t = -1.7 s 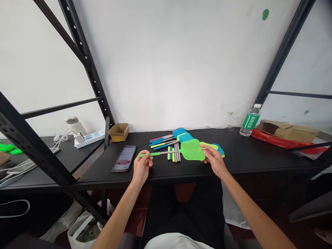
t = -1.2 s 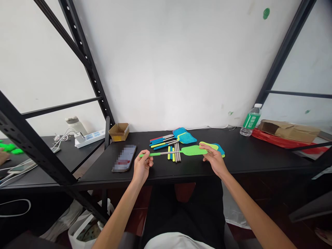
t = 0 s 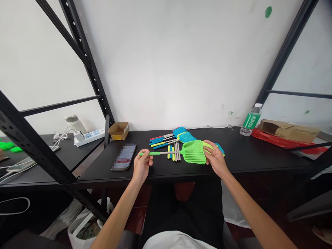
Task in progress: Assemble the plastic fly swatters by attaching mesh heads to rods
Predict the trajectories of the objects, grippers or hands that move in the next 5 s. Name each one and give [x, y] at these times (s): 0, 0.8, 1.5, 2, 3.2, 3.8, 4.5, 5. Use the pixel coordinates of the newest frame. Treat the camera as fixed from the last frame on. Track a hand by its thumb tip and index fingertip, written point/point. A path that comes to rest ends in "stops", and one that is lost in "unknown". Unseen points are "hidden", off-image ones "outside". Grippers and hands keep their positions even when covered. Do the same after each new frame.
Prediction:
right hand: [204, 151]/[203, 142] [201, 152]/[199, 150] [203, 150]/[202, 142] [203, 152]/[201, 144] [205, 149]/[203, 140] [213, 147]/[204, 140] [205, 151]/[197, 149] [200, 153]/[204, 161]

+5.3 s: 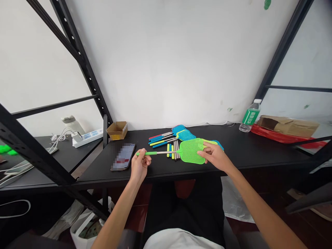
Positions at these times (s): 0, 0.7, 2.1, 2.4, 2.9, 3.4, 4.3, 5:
green fly swatter: [176, 151] [177, 149] [181, 149] [180, 149] [181, 148] [182, 150] [184, 147] [185, 147]
left hand: [145, 150]/[146, 153] [146, 150]/[149, 152] [152, 152]/[154, 162] [153, 152]/[155, 161] [156, 154]/[157, 157] [159, 157]/[158, 156] [154, 152]/[156, 163] [158, 156]/[160, 157]
right hand: [199, 152]/[198, 147] [201, 148]/[198, 141] [201, 148]/[204, 153] [202, 148]/[204, 153] [202, 147]/[202, 153] [202, 147]/[200, 142] [203, 146]/[201, 144] [204, 145]/[203, 144]

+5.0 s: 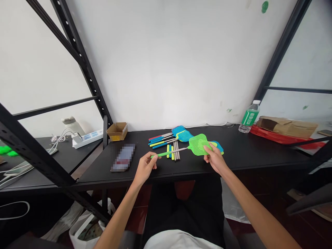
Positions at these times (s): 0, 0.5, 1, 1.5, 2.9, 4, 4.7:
green fly swatter: [185, 148] [183, 149] [182, 152] [182, 152] [177, 138] stops
left hand: [158, 156]/[160, 158] [157, 155]/[159, 158] [159, 157]/[161, 158] [159, 158]/[160, 157] [163, 145]/[163, 145] [181, 161]/[184, 158] [254, 240]/[268, 230]
right hand: [203, 146]/[202, 145] [203, 147]/[200, 145] [200, 149]/[198, 146] [199, 150]/[198, 153] [201, 146]/[202, 137] [200, 146]/[200, 139] [206, 143]/[202, 139]

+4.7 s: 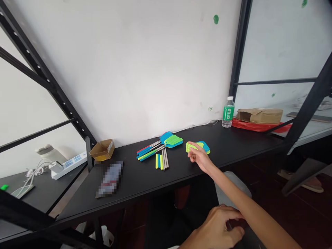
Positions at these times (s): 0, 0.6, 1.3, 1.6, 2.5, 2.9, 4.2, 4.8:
metal rod: [167, 158] [167, 158] [166, 155] [168, 157] [173, 164] [172, 160] [176, 163] [175, 165]
left hand: [247, 237]/[257, 223] [229, 216]/[235, 201] [176, 169]/[176, 161] [178, 177]/[177, 168] [165, 170]/[168, 164] [160, 166]/[162, 165] [168, 169]/[170, 172] [165, 168]/[170, 169]
right hand: [191, 147]/[188, 142] [191, 147]/[188, 142] [190, 148]/[188, 143] [190, 148]/[187, 144] [185, 156]/[182, 151] [183, 157]/[180, 154] [182, 157]/[181, 161] [181, 162]/[180, 163]

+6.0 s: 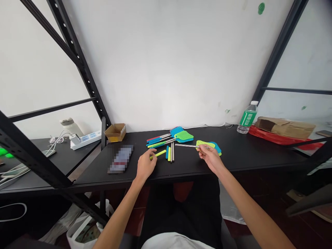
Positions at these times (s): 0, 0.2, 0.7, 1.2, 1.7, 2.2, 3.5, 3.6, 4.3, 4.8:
yellow plastic handle: [159, 154] [159, 156] [166, 147] [167, 150] [167, 150] [166, 150] [165, 150] stops
left hand: [155, 156]/[158, 152] [154, 151]/[157, 150] [160, 148]/[160, 145] [161, 149]/[162, 149] [161, 149]/[162, 149] [162, 150]/[162, 149] [160, 149]/[160, 149] stops
right hand: [201, 146]/[200, 148] [202, 145]/[200, 146] [203, 145]/[201, 146] [203, 145]/[201, 146] [203, 145]/[200, 147] [203, 145]/[200, 147] [200, 147]/[199, 148] [200, 147]/[199, 150] [198, 147]/[198, 155] [199, 148]/[197, 146]

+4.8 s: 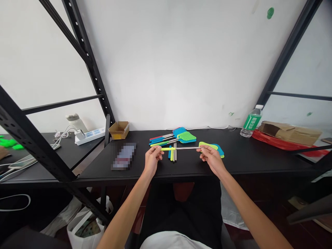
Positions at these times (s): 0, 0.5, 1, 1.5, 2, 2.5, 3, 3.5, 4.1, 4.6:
metal rod: [187, 148] [186, 150] [188, 149] [186, 153] [183, 153] [184, 154] [183, 154] [183, 154] [183, 156] [181, 154]
yellow plastic handle: [166, 149] [165, 150] [167, 149] [161, 157] [158, 156] [159, 157] [158, 157] [157, 157] stops
left hand: [161, 147]/[161, 149] [160, 147]/[159, 150] [162, 146]/[166, 151] [172, 153]/[174, 161] [169, 153]/[171, 159] [173, 154]/[175, 161] [172, 154]/[173, 161] [172, 154]/[173, 161] [172, 155]/[173, 162] [170, 152]/[171, 160]
right hand: [201, 149]/[200, 147] [201, 148]/[200, 156] [202, 147]/[203, 156] [200, 149]/[198, 157] [198, 153]/[195, 151] [197, 153]/[196, 152] [197, 153]/[195, 152] [196, 152]/[195, 156] [197, 151]/[198, 161] [195, 155]/[195, 154]

